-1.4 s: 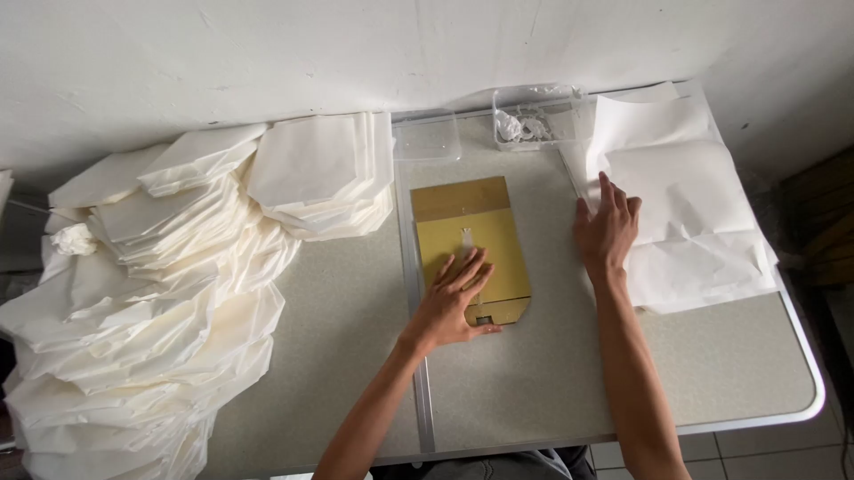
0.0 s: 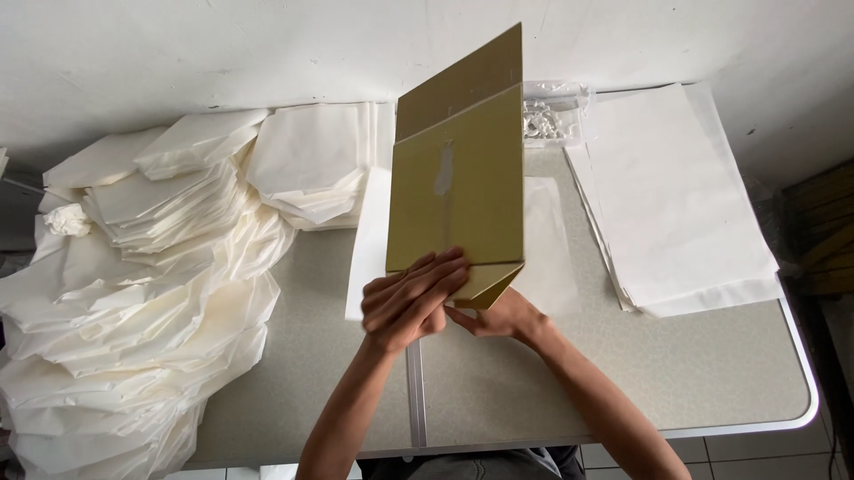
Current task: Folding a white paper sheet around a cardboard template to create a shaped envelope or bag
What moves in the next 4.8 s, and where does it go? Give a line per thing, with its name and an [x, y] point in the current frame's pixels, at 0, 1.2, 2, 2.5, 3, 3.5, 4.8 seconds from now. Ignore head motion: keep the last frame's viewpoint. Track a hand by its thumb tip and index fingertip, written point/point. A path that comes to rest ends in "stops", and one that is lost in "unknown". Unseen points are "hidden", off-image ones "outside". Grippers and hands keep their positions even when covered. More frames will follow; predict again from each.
yellow-brown cardboard template: [458, 180] [492, 238] [474, 232] [472, 226] [473, 225] [463, 229] [463, 229]
white paper sheet: [531, 247] [494, 320] [487, 312] [487, 312] [487, 312] [487, 312] [485, 275]
left hand: [432, 280]/[465, 277] [434, 242]/[428, 214] [441, 255]/[423, 222] [450, 255]/[423, 220] [453, 261]/[426, 221] [454, 259]/[425, 219] [467, 270]/[426, 224]
right hand: [448, 313]/[452, 307] [522, 239]/[540, 207] [501, 251]/[522, 218] [505, 240]/[524, 214] [507, 241]/[524, 213] [546, 236]/[574, 219] [478, 247]/[475, 214]

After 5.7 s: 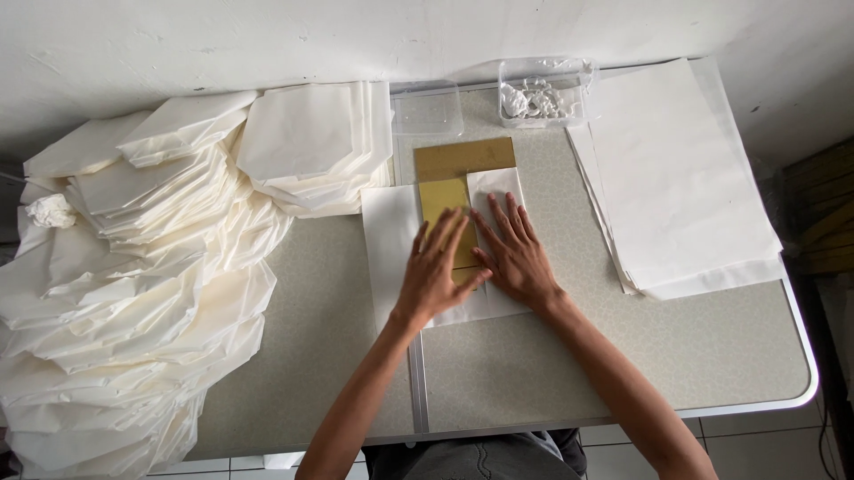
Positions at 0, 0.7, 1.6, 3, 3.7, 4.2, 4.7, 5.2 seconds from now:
white paper sheet: [470, 267] [482, 266] [486, 254] stops
left hand: [496, 275]/[470, 218] [506, 314]/[486, 226] [505, 308]/[485, 233] [493, 184]/[509, 169] [494, 190]/[512, 182] [492, 189]/[510, 179] [490, 189]/[515, 177] [459, 194]/[481, 169]
right hand: [470, 250]/[469, 211] [489, 254]/[486, 217] [529, 313]/[528, 224] [489, 202]/[495, 169] [499, 239]/[509, 195] [510, 282]/[521, 243] [528, 322]/[533, 281] [493, 230]/[497, 197]

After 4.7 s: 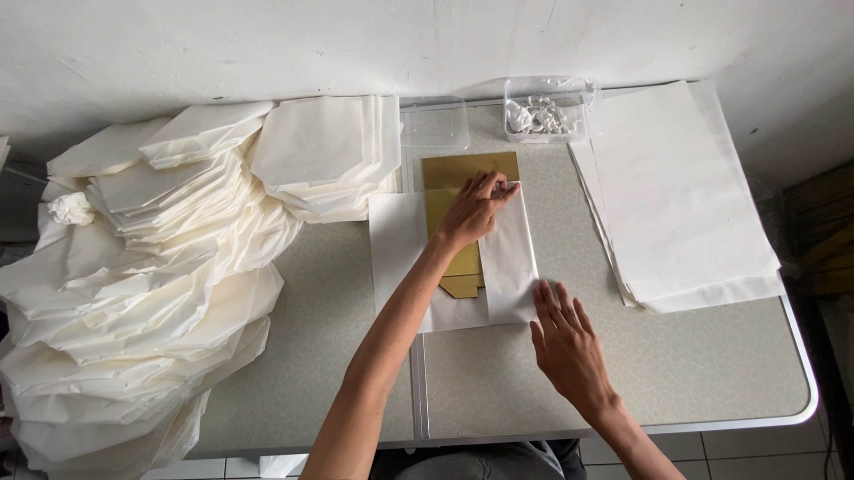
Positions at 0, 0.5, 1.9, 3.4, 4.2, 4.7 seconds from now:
left hand: [495, 198]/[520, 186] [465, 201]/[487, 177] [471, 234]/[448, 195] [465, 234]/[458, 210] [431, 242]/[428, 214] [480, 265]/[486, 222]
right hand: [531, 327]/[537, 286] [498, 236]/[502, 204] [481, 250]/[480, 212] [476, 256]/[476, 214] [498, 258]/[487, 220] [492, 256]/[486, 218]

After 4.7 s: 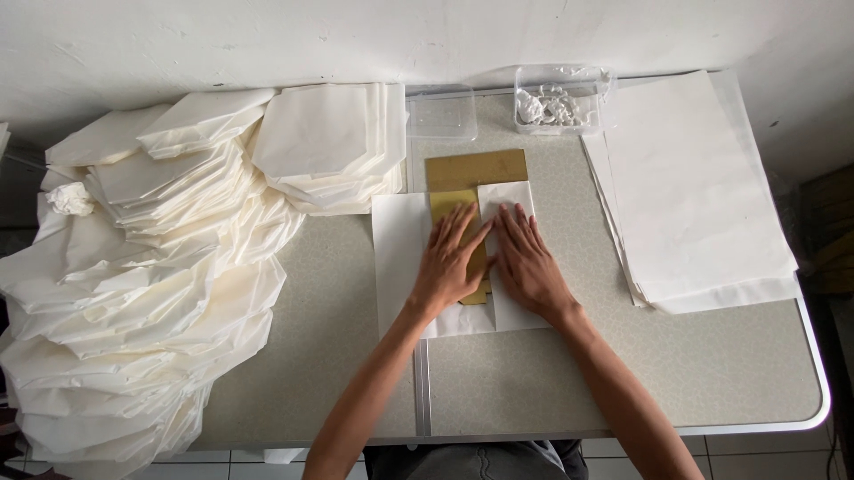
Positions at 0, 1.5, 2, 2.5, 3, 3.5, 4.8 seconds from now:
right hand: [498, 256]/[493, 218] [501, 204]/[487, 195] [500, 203]/[476, 184] [505, 207]/[477, 174] [507, 209]/[477, 179] [506, 214]/[474, 187] [508, 213]/[484, 215]

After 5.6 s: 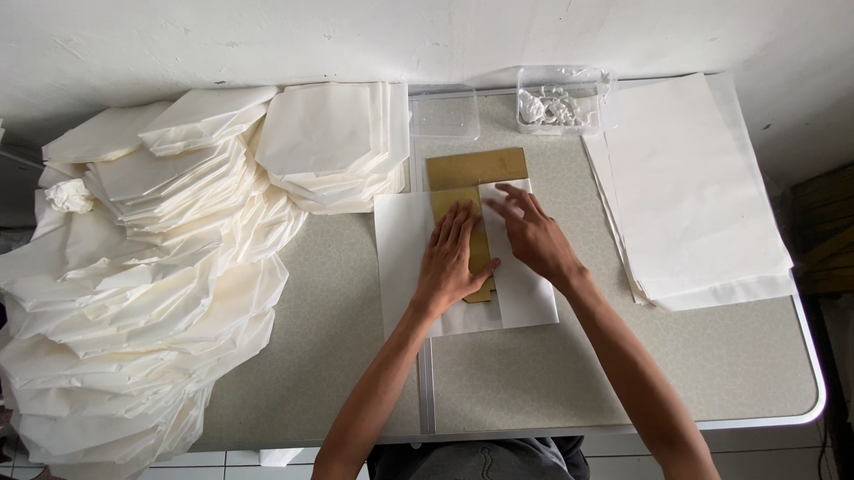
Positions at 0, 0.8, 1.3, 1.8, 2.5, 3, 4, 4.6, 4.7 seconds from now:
left hand: [499, 264]/[478, 219] [500, 265]/[476, 219] [499, 262]/[479, 218] [498, 262]/[480, 219] [495, 265]/[486, 220] [503, 274]/[486, 217] [507, 283]/[485, 217] [490, 265]/[486, 218] [490, 265]/[486, 218]
right hand: [514, 223]/[488, 199] [510, 230]/[480, 219] [519, 178]/[513, 152] [530, 147]/[537, 115] [505, 247]/[486, 235] [511, 249]/[487, 235] [523, 246]/[493, 261] [525, 243]/[493, 249] [525, 242]/[494, 251]

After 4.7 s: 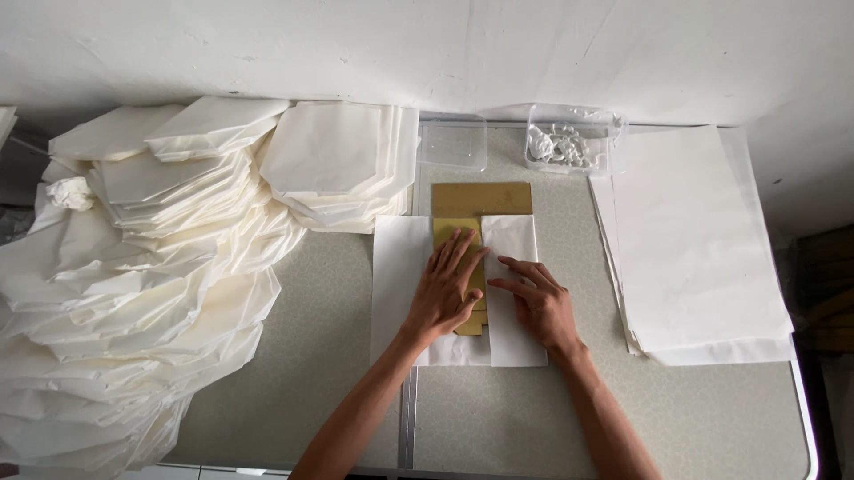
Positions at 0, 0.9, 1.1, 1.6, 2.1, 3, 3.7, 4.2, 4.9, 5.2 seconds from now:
left hand: [484, 303]/[486, 252] [488, 289]/[488, 250] [487, 290]/[487, 251] [486, 284]/[488, 256] [484, 281]/[489, 254] [473, 256]/[485, 238] [474, 251]/[486, 233] [471, 252]/[485, 233] [483, 258]/[485, 233] [481, 256]/[485, 233]
right hand: [522, 282]/[490, 288] [521, 305]/[489, 296] [525, 301]/[494, 292] [536, 209]/[534, 189] [534, 182]/[545, 157] [510, 297]/[498, 283] [508, 303]/[492, 292] [508, 306]/[490, 288] [497, 330]/[486, 310] [505, 320]/[497, 309]

